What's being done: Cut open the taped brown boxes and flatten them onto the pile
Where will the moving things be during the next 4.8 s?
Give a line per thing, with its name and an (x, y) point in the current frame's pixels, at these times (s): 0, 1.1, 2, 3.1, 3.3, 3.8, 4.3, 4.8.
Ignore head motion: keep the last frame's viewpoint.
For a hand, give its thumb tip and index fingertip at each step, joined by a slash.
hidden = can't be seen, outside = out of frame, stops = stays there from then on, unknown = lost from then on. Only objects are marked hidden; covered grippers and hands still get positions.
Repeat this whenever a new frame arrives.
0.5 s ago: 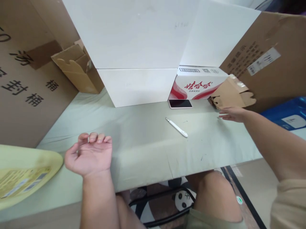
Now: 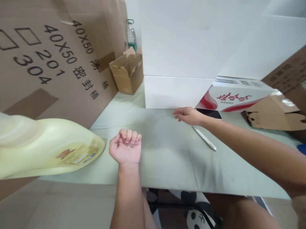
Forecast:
small taped brown cardboard box: (127, 73) (126, 108) (204, 152) (189, 135) (192, 131) (204, 139) (195, 149) (190, 150)
left hand: (120, 134)/(123, 141) (103, 142)/(109, 144) (167, 141)/(170, 136) (155, 127)/(158, 130) (160, 129)/(167, 138) (163, 134)/(155, 130) (170, 138)/(162, 126) (169, 138)/(161, 127)
right hand: (177, 117)/(173, 117) (140, 104)/(147, 111) (224, 159)/(215, 150) (211, 163)/(199, 147) (208, 161)/(201, 142) (224, 157)/(212, 146) (214, 167)/(204, 156) (210, 146)/(210, 144)

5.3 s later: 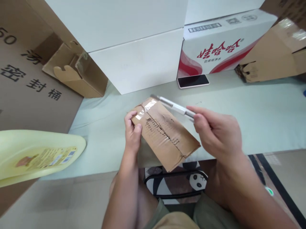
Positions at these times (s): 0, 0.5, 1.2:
white utility knife: (177, 108) (162, 121) (166, 125)
right hand: (193, 115)/(182, 115) (181, 130)/(169, 130) (177, 134)/(165, 129)

